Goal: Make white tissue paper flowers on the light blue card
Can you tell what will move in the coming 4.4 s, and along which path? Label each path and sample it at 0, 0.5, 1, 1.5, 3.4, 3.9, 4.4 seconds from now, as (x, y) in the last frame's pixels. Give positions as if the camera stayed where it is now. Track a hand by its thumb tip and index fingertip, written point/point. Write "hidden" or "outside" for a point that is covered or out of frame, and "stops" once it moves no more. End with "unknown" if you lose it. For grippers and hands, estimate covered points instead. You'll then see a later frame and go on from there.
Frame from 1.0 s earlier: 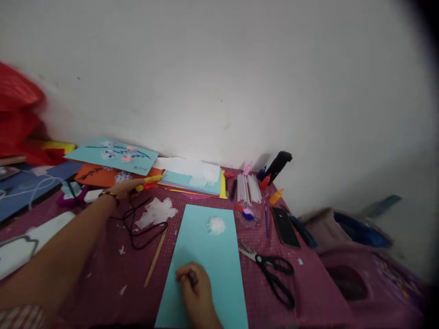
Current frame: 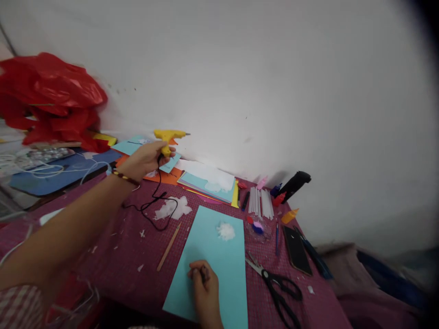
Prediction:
yellow hot glue gun: (168, 137) (179, 34) hidden hidden (249, 283) (265, 306) (266, 301)
left hand: (170, 145)/(173, 145) (183, 73)/(185, 64) unknown
right hand: (197, 268)/(190, 269) (197, 268)/(192, 268) (199, 271)/(192, 269) (195, 276)/(188, 273) (241, 297)/(241, 290) (248, 314)/(249, 302) (256, 308)/(255, 306)

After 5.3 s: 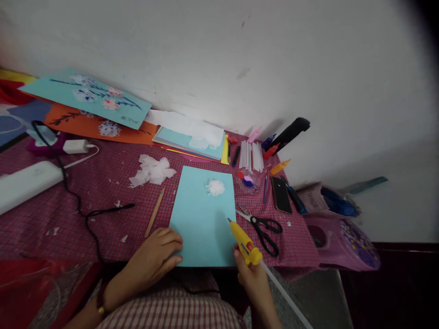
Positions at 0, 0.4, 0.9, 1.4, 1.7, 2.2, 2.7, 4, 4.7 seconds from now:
yellow hot glue gun: (245, 242) (245, 242) (243, 239) (242, 238) (243, 237) (244, 232) (241, 231) (228, 236) (233, 234)
left hand: (180, 255)/(183, 253) (180, 253)/(183, 254) (180, 254)/(183, 255) (184, 266)/(182, 255) (184, 266)/(183, 255) (183, 261)/(182, 255) stops
right hand: (236, 251)/(235, 246) (235, 250)/(234, 247) (234, 247)/(233, 243) (233, 244)/(232, 241) (234, 243)/(232, 240) (235, 238)/(235, 235) (232, 237)/(231, 233) (220, 245)/(221, 239) (224, 242)/(225, 238)

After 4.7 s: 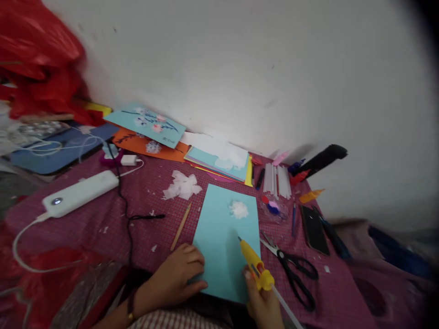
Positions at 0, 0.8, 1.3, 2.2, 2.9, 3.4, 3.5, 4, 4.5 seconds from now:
yellow hot glue gun: (256, 264) (254, 261) (253, 260) (246, 264) (254, 264) stops
left hand: (205, 285)/(202, 279) (194, 304)/(204, 281) (196, 296)/(201, 284) (198, 288)/(200, 283) (200, 285)/(200, 283) stops

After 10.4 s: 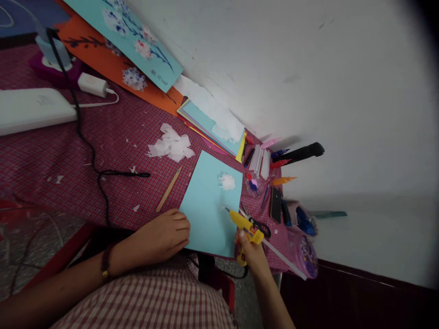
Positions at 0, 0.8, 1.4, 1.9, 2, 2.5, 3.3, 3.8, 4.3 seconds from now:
right hand: (240, 230)/(238, 238) (240, 231)/(238, 241) (239, 232)/(237, 243) (240, 232)/(236, 239) (238, 231)/(236, 239) (236, 235)/(234, 243) stops

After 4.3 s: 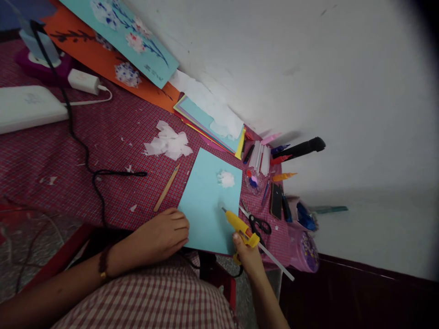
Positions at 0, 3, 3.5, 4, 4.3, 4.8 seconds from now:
yellow hot glue gun: (242, 228) (139, 103) (139, 103) (145, 107) (136, 104) (136, 104)
wooden pencil: (167, 188) (167, 188) (167, 188) (167, 188) (160, 195) (197, 202)
small white tissue paper piece: hidden hidden hidden hidden (123, 136) (131, 151)
left hand: (189, 238)/(185, 241) (130, 85)/(141, 85) (153, 154)/(155, 148) (144, 122)/(140, 122) (129, 147)/(121, 139) (122, 153)/(121, 146)
right hand: (234, 233)/(234, 232) (245, 177)/(237, 177) (252, 179)/(244, 177) (240, 182)/(232, 177) (167, 193)/(160, 193) (167, 190)/(161, 189)

